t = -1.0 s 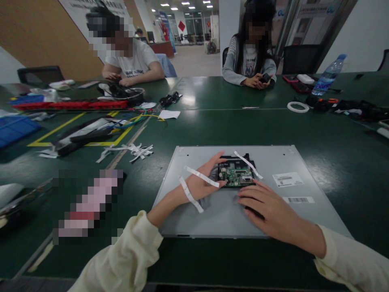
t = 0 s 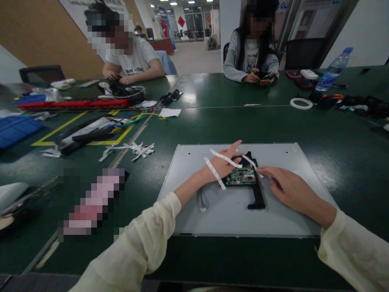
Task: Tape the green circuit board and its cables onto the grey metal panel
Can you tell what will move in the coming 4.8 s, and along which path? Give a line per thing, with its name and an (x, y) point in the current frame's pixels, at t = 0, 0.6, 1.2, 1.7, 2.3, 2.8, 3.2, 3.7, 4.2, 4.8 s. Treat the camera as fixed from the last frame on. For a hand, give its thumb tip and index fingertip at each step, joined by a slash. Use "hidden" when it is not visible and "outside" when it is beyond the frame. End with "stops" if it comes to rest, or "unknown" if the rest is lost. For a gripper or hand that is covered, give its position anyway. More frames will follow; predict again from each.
white tape strip: (226, 159) (229, 161) (229, 160) (228, 159) (245, 177) (254, 179) (259, 190) (258, 192) stops
white tape strip: (215, 174) (216, 173) (216, 172) (216, 172) (230, 192) (210, 174) (216, 213) (218, 214) (223, 217) (213, 211)
left hand: (240, 160)/(242, 142) (242, 161)/(244, 144) (243, 161)/(244, 144) (244, 161)/(245, 142) (256, 172)/(262, 155) (240, 145)/(246, 141) (255, 195)/(264, 195) (252, 197)/(256, 197) (251, 197)/(251, 199) (243, 196)/(243, 201)
right hand: (273, 183)/(260, 172) (272, 190)/(261, 182) (269, 186)/(256, 176) (269, 180)/(260, 170) (259, 185)/(258, 188) (273, 177)/(275, 184) (268, 185)/(274, 190) (265, 188)/(274, 192) (267, 188)/(275, 189) (277, 181)/(281, 184)

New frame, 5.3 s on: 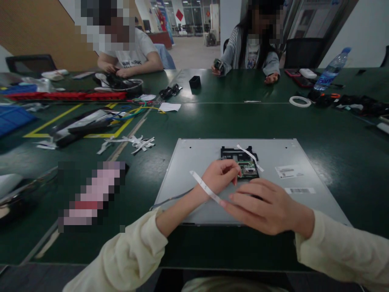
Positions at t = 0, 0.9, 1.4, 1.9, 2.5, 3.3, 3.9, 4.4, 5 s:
grey metal panel: (244, 181) (244, 181) (244, 181) (244, 181) (244, 181) (244, 181) (244, 181) (267, 170) (318, 164)
green circuit board in black bracket with cables: (240, 167) (240, 167) (240, 167) (240, 167) (240, 167) (240, 167) (240, 167) (255, 156) (308, 150)
white tape strip: (256, 187) (256, 187) (256, 187) (256, 187) (256, 187) (256, 187) (256, 187) (262, 175) (311, 171)
white tape strip: (207, 189) (219, 175) (212, 169) (211, 167) (213, 167) (213, 170) (213, 170) (230, 153) (283, 139)
left hand: (241, 170)/(242, 178) (216, 159)/(214, 170) (210, 158)/(211, 161) (211, 157)/(212, 160) (213, 160)/(211, 161) (208, 154)/(208, 147) (205, 152)/(205, 141) (199, 147)/(199, 138) (200, 147)/(200, 139)
right hand: (239, 211)/(224, 208) (238, 195)/(231, 192) (217, 189)/(213, 185) (213, 185)/(210, 182) (214, 185)/(212, 183) (207, 214)/(205, 203) (198, 226)/(188, 210) (212, 188)/(204, 173) (257, 151)/(255, 141)

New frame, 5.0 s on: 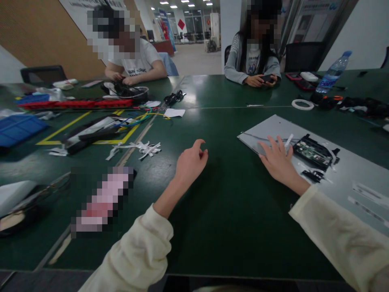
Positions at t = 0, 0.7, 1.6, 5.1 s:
grey metal panel: (325, 167) (354, 161) (358, 156) (360, 149)
green circuit board in black bracket with cables: (314, 152) (345, 153) (359, 148) hidden
white tape strip: (288, 142) (321, 138) hidden (344, 130)
left hand: (207, 152)/(206, 144) (208, 155)/(206, 146) (210, 157)/(209, 150) (213, 160)/(212, 153)
right hand: (262, 155)/(260, 144) (292, 145)/(294, 140) (314, 147)/(313, 140) unknown

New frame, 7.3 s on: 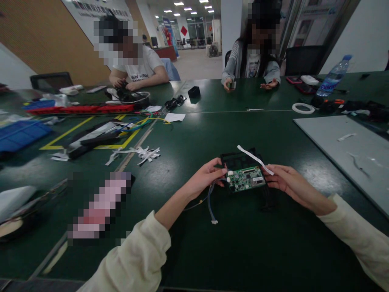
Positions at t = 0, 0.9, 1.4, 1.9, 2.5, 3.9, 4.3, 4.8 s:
white tape strip: (359, 165) (359, 165) (359, 165) (359, 164) (263, 151) (209, 183) stops
white tape strip: (346, 136) (346, 136) (346, 136) (346, 136) (346, 136) (346, 136) (335, 135) (325, 134)
right hand: (268, 167)/(261, 168) (274, 155)/(264, 159) unknown

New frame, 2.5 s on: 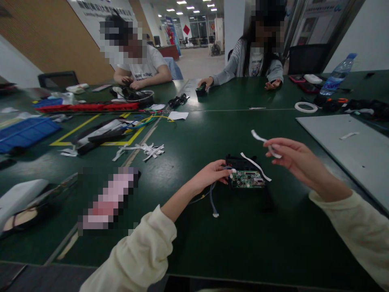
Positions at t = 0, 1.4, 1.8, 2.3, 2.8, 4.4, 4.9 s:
white tape strip: (266, 144) (212, 177) (212, 177) (212, 177) (210, 176) stops
white tape strip: (349, 135) (349, 135) (337, 134) (327, 132) (205, 189) (200, 184) (199, 182)
left hand: (233, 172)/(236, 168) (233, 171)/(234, 167) (233, 172)/(235, 167) (232, 172)/(234, 167) (232, 175)/(232, 169) (232, 172)/(227, 168) (232, 171)/(226, 166)

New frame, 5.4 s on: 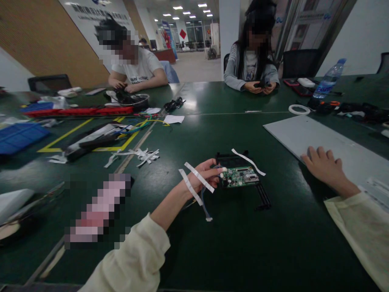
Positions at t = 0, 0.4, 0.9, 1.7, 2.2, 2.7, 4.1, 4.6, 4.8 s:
grey metal panel: (337, 164) (316, 167) (290, 176) (259, 191) stops
green circuit board in black bracket with cables: (239, 175) (235, 168) (231, 163) (235, 170) (239, 178) (240, 178) stops
white tape strip: (199, 177) (192, 173) (187, 169) (193, 172) (206, 181) (207, 183) (209, 191) stops
white tape strip: (191, 187) (184, 183) (181, 182) (185, 183) (195, 189) (196, 190) stops
left hand: (225, 171)/(221, 167) (220, 165)/(216, 160) (216, 161)/(212, 157) (220, 165)/(218, 161) (228, 171)/(224, 170) (225, 169)/(221, 159) (228, 190)/(231, 158) stops
right hand: (304, 158)/(309, 151) (283, 168)/(284, 155) (263, 192)/(259, 169) (254, 246)/(235, 217) (253, 249)/(239, 243) (254, 246)/(242, 241) (267, 182)/(260, 175) (269, 179)/(264, 175) (266, 181)/(260, 176)

